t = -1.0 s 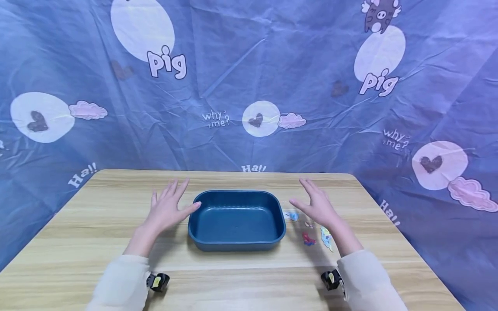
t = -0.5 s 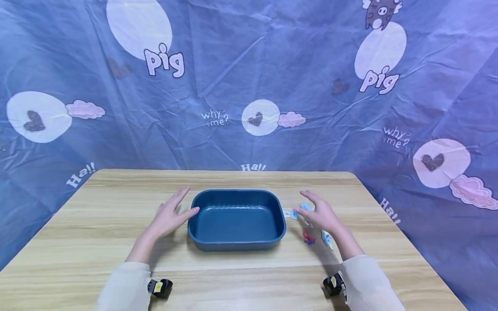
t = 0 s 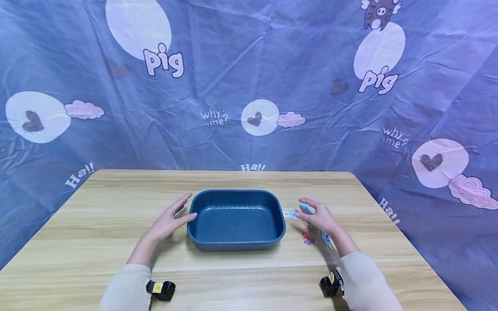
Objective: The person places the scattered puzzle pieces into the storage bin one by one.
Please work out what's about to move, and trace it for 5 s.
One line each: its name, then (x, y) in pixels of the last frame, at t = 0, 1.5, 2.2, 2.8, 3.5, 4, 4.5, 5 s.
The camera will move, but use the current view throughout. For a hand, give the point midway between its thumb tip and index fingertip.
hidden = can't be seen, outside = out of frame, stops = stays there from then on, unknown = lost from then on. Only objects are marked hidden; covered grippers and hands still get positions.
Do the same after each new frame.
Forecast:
white and light blue puzzle piece: (290, 215) (290, 215) (290, 214) (290, 214) (290, 212) (288, 207) (288, 201) (286, 195)
right hand: (303, 208) (300, 218) (301, 218) (301, 218) (302, 214) (300, 209) (299, 205) (298, 198)

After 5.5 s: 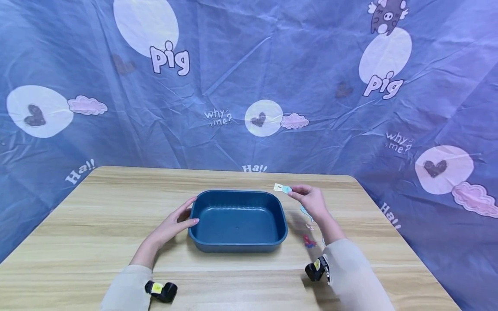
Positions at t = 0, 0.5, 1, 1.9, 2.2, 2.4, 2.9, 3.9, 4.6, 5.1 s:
white and light blue puzzle piece: (282, 188) (265, 183) (245, 180) (217, 188) (215, 192) (214, 196) (215, 203) (214, 210) stops
right hand: (294, 192) (277, 185) (257, 183) (227, 191) (225, 195) (224, 198) (225, 204) (223, 212) stops

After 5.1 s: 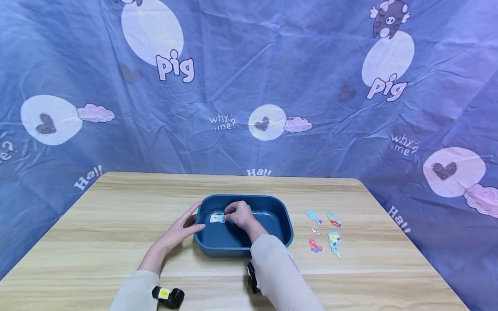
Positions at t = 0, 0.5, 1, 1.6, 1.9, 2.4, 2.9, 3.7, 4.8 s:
right hand: (227, 216) (229, 211) (239, 205) (255, 194) (268, 193) (291, 197) (312, 204) (328, 214) (327, 224)

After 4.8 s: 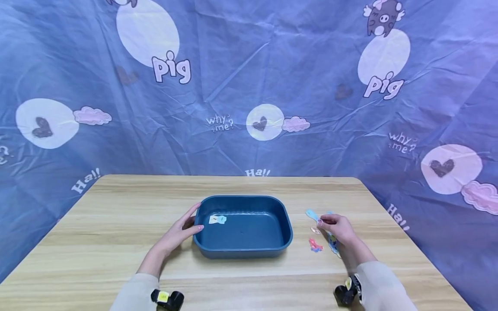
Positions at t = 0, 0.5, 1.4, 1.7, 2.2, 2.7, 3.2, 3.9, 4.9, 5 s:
light blue puzzle piece with pink tip: (314, 216) (313, 216) (313, 216) (312, 216) (314, 215) (316, 213) (314, 206) (302, 194) (268, 189) (265, 190)
right hand: (326, 223) (326, 224) (325, 224) (326, 223) (327, 223) (329, 219) (328, 210) (314, 200) (281, 195) (278, 196)

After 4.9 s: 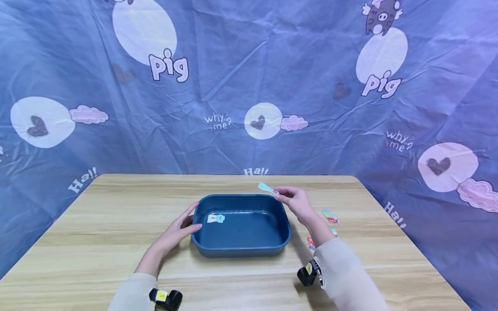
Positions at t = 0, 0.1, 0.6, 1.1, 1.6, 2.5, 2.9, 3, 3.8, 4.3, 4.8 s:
light blue puzzle piece with pink tip: (267, 188) (264, 189) (249, 195) (242, 204) (239, 210) (240, 216) stops
right hand: (279, 193) (277, 194) (261, 200) (254, 206) (250, 211) (250, 218) (250, 218) (250, 218) (250, 214) (256, 205) (274, 200)

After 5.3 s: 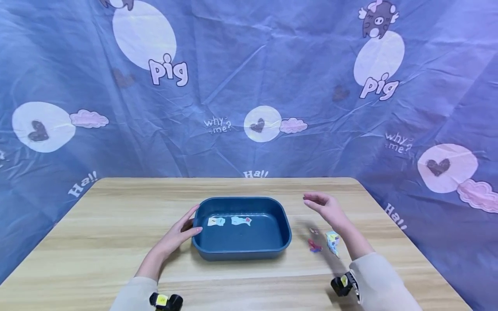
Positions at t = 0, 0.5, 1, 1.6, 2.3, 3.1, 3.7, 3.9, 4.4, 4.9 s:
right hand: (310, 199) (337, 208) (342, 213) (341, 220) (341, 222) (341, 223) (342, 221) (342, 220) (343, 218) (339, 213)

